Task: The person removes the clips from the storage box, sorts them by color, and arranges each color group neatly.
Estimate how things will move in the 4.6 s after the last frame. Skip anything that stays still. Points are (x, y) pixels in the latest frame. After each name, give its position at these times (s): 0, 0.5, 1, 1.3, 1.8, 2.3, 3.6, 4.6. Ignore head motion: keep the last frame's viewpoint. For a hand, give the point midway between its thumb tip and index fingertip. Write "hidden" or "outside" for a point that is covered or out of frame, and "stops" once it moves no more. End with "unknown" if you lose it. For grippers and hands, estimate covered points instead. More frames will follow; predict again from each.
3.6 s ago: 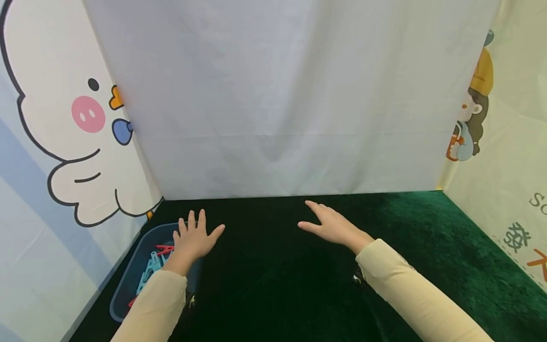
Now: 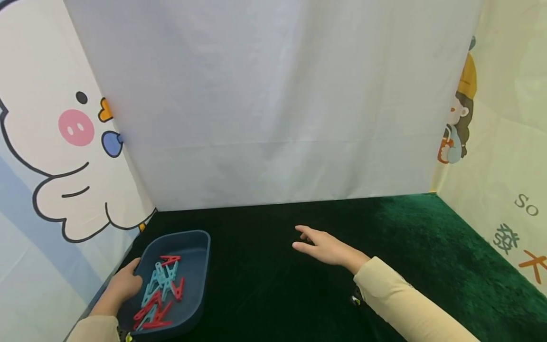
blue plastic storage box: hidden hidden (183, 281) (186, 281) (192, 281) (199, 280) (219, 281) (226, 281)
red plastic clip: hidden hidden (170, 295) (174, 294) (179, 294) (185, 293) (204, 295) (212, 296)
red plastic clip: hidden hidden (177, 309) (182, 308) (186, 308) (193, 309) (212, 310) (220, 312)

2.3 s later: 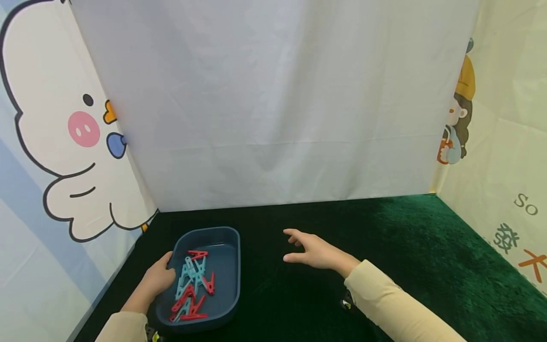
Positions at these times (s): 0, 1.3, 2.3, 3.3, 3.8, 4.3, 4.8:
blue plastic storage box: (201, 278) (220, 280) (228, 280) stops
red plastic clip: (187, 292) (206, 293) (214, 294) stops
red plastic clip: (195, 307) (214, 308) (222, 310) stops
left hand: (178, 255) (195, 256) (201, 258) stops

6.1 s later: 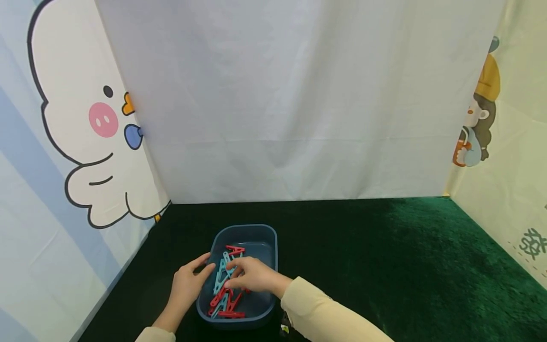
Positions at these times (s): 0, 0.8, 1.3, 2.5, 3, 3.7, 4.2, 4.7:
red plastic clip: (225, 291) (225, 291) (224, 291) (227, 287) (233, 276) (245, 254) (256, 243) (266, 236)
right hand: (225, 270) (227, 279) (224, 286) (226, 279) (230, 265) (242, 247) (253, 236) (262, 229)

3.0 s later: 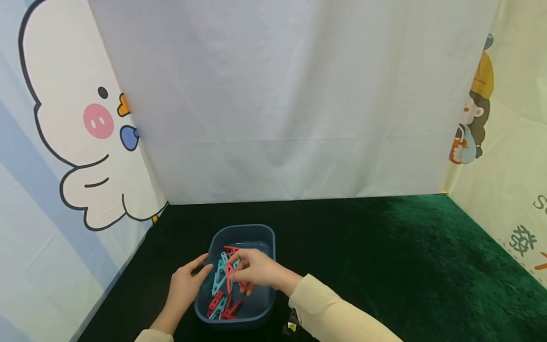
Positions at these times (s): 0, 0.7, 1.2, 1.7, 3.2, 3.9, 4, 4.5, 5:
red plastic clip: (231, 276) (242, 255) (253, 243) (264, 236) (287, 240) (292, 249) (293, 251) (294, 255) (294, 257)
right hand: (228, 265) (239, 247) (250, 236) (260, 229) (283, 232) (288, 241) (288, 243) (289, 246) (289, 248)

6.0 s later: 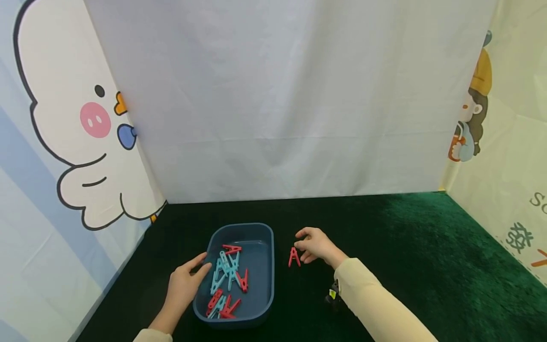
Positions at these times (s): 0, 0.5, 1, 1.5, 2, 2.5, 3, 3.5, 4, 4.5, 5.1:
right hand: (291, 236) (281, 230) (263, 234) (250, 245) (238, 260) (228, 275) (225, 291) (225, 297) (224, 302) (225, 301) (224, 290)

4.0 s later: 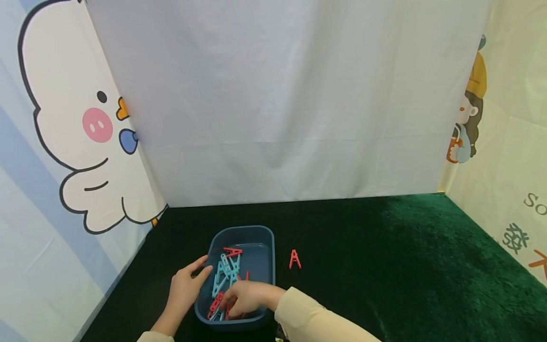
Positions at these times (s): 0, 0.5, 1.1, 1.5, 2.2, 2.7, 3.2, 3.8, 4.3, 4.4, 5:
red plastic clip: (228, 312) (227, 312) (226, 306) (227, 296) (232, 280) (242, 268) (257, 258) (269, 250) (278, 244) (279, 243) (287, 241)
right hand: (225, 304) (226, 303) (225, 293) (226, 287) (229, 273) (240, 259) (255, 250) (265, 242) (273, 236) (274, 235) (282, 233)

